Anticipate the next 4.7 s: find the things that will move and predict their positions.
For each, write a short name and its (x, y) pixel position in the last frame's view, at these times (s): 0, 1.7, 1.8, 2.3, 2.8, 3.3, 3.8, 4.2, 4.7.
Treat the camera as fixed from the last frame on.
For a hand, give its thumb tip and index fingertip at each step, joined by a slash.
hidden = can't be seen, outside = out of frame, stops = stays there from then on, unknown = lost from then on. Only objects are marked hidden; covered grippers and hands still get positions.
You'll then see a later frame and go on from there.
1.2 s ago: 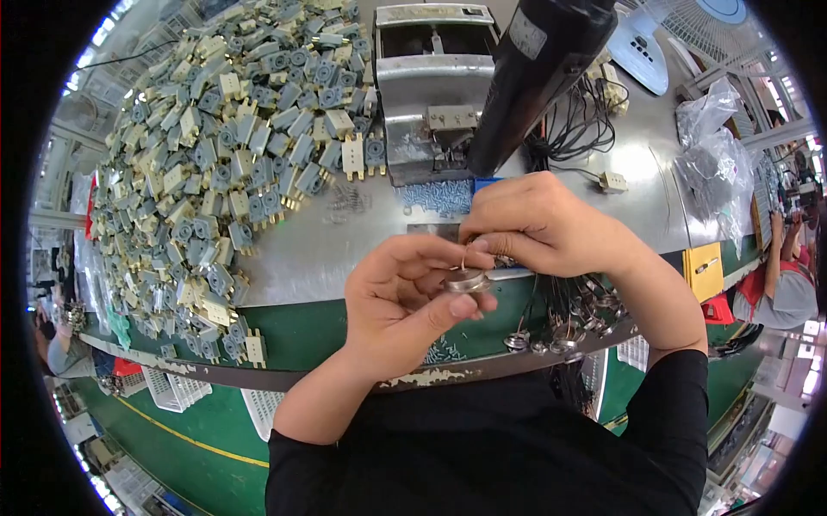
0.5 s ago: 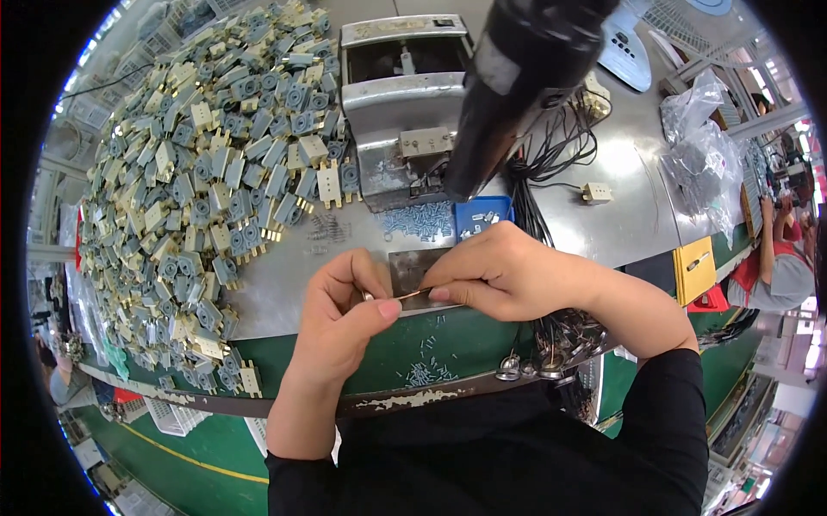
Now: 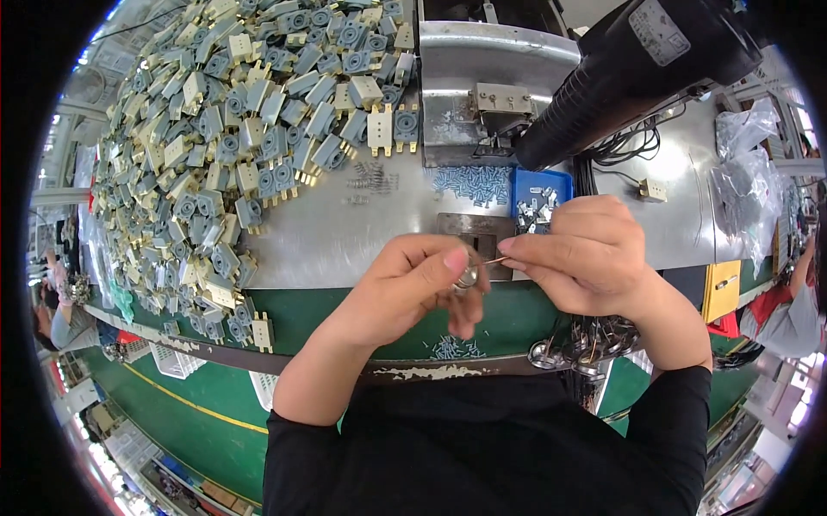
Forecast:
round metal sensor capsule with black lead: (465, 275) (477, 255) (469, 235) (460, 226) (472, 227) (519, 264) (561, 236) (591, 238) (617, 226)
grey and cream thermostat housing: hidden hidden hidden hidden hidden (321, 113) (325, 149) (375, 201) (465, 236)
left hand: (453, 250)/(484, 272) (475, 253)/(494, 238) (481, 243)/(483, 220) (468, 234)/(476, 212) (475, 230)/(485, 211) (333, 129)/(310, 116) (304, 161)/(311, 130) (337, 216)/(344, 136) (471, 248)/(465, 207)
right hand: (517, 260)/(508, 249) (521, 259)/(489, 239) (520, 261)/(481, 223) (509, 237)/(478, 210) (513, 248)/(485, 212) (547, 249)/(547, 235) (551, 220)/(563, 216) (564, 217)/(556, 206) (567, 217)/(552, 201)

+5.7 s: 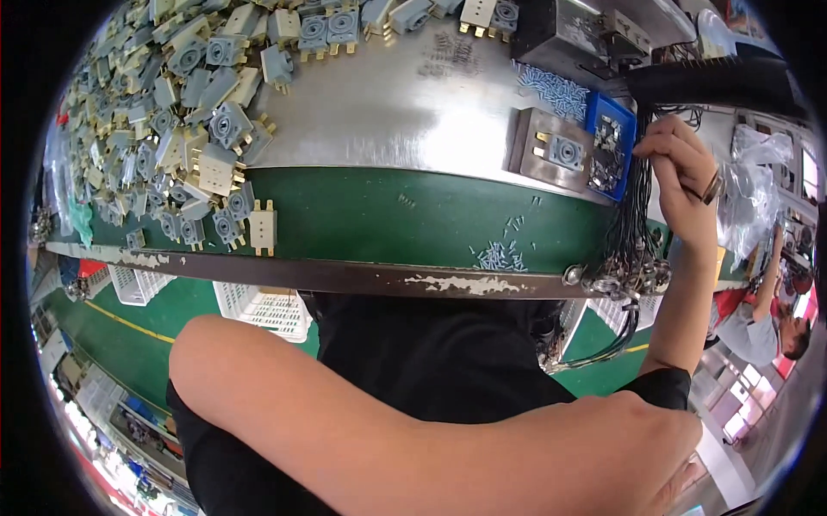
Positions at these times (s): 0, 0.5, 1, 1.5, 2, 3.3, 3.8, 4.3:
round metal sensor capsule with black lead: (712, 188) (702, 201) (664, 205) (649, 144) (624, 156) (562, 159) stops
grey and cream thermostat housing: (563, 152) (563, 152) (563, 152) (563, 152) (563, 152) (555, 159) stops
small metal spring: (406, 200) (427, 209) (443, 216) (550, 140) (537, 120) hidden hidden hidden
left hand: (703, 473)/(648, 492) (433, 256)/(449, 231) (433, 232)/(424, 207) (529, 145)/(540, 108) (525, 123)/(532, 110) (556, 176)/(564, 138) (553, 184)/(568, 152) (555, 183)/(568, 154)
right hand: (659, 160)/(648, 159) (660, 178)/(648, 169) (681, 223)/(672, 221) (678, 169)/(651, 170) (641, 180)/(630, 166) (599, 169)/(592, 160) (594, 177)/(588, 166) (601, 171)/(588, 155)

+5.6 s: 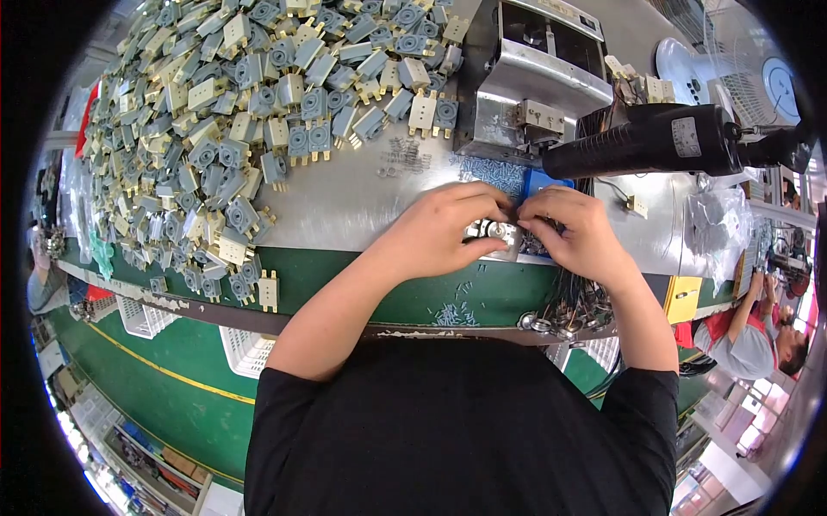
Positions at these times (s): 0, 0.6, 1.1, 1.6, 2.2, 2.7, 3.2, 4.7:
black electric screwdriver: (646, 142) (646, 142) (646, 142) (652, 141) (669, 102) (665, 92) (660, 86) (633, 243)
right hand: (530, 227)/(526, 217) (522, 235)/(519, 219) (523, 223)/(533, 209) (680, 186)/(609, 79) (753, 157)/(647, 30) (742, 140)/(639, 27) (740, 133)/(630, 27) (690, 340)/(640, 154)

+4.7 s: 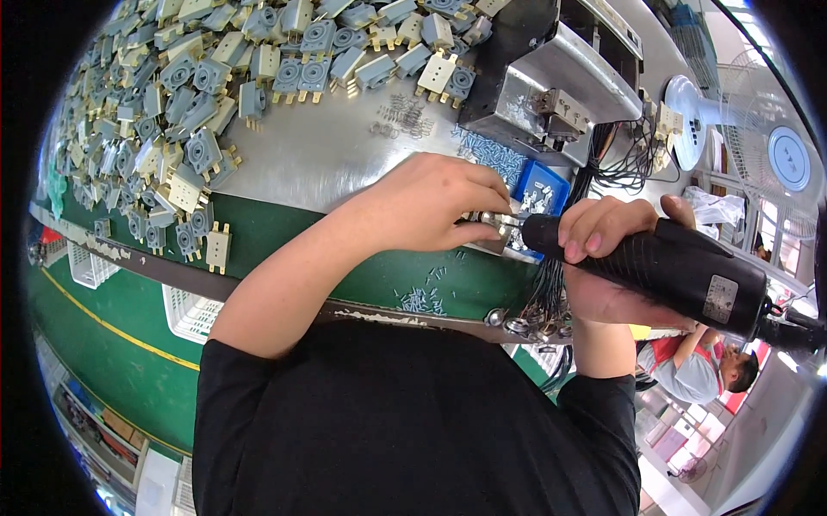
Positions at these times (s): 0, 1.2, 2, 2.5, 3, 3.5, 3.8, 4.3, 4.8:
black electric screwdriver: (653, 262) (685, 261) (692, 136) (686, 145) (695, 142) (692, 145) (685, 158) (656, 228) (646, 241)
right hand: (687, 365)/(683, 179) (734, 350)/(733, 172) (767, 204)/(701, 65) (759, 214)/(678, 63) (772, 217)/(695, 72) (762, 221)/(684, 76) (758, 231)/(681, 76) (714, 342)/(678, 121) (683, 354)/(657, 145)

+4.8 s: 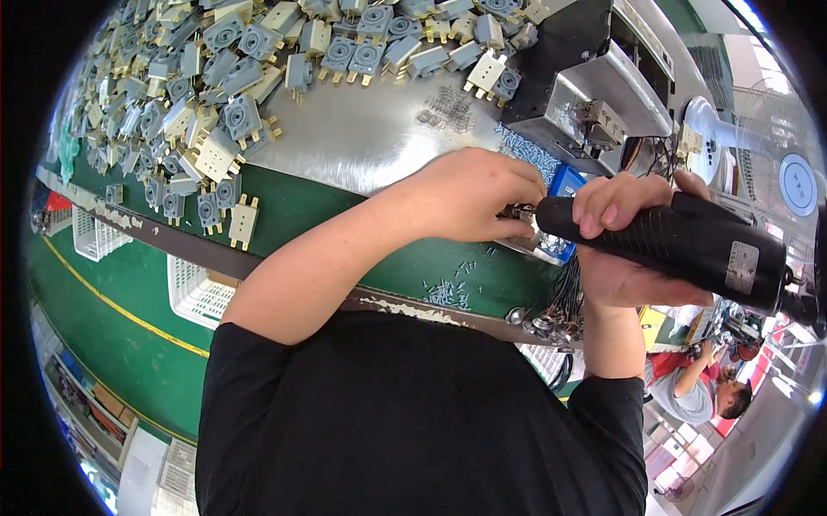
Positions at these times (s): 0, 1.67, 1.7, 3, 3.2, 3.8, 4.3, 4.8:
round metal sensor capsule with black lead: (523, 212) (530, 242) (531, 243) hidden hidden hidden hidden hidden
grey and cream thermostat housing: (516, 213) (510, 238) (513, 239) hidden hidden hidden hidden hidden
black electric screwdriver: (668, 245) (708, 162) stops
left hand: (520, 231)/(531, 207) (512, 254)/(528, 236) (512, 257)/(528, 239) (553, 326)/(571, 276) (552, 333)/(578, 294) (542, 321)/(555, 302) (531, 324)/(550, 302) (582, 287)/(601, 270)
right hand: (702, 347)/(688, 157) (585, 255)/(597, 218) (571, 268)/(583, 228) (703, 138)/(718, 144) (697, 203)/(698, 204) (599, 214)/(602, 224) (620, 202)/(609, 223) (601, 240)/(595, 254)

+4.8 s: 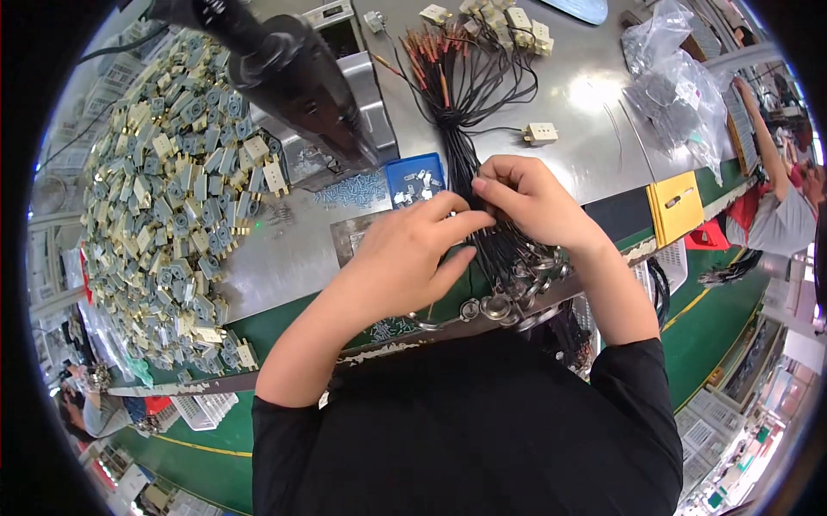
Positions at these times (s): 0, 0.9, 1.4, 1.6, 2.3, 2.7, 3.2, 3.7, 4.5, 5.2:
round metal sensor capsule with black lead: hidden hidden hidden hidden (434, 322) (354, 303) (325, 275) (350, 258) (364, 266) (334, 223)
left hand: (470, 256)/(480, 223) (461, 309)/(455, 289) (477, 323)/(495, 278) (474, 312)/(489, 282) (445, 347)/(439, 280) (377, 293)/(356, 285) (339, 289)/(331, 256) (332, 268)/(374, 237) (385, 293)/(382, 262) (350, 227)/(338, 210)
right hand: (474, 190)/(487, 204) (492, 257)/(499, 235) (508, 240)/(484, 192) (507, 239)/(486, 188) (461, 245)/(434, 214) (386, 268)/(376, 256) (385, 263)/(357, 250) (380, 261)/(372, 239) (347, 247)/(384, 233) (374, 238)/(340, 209)

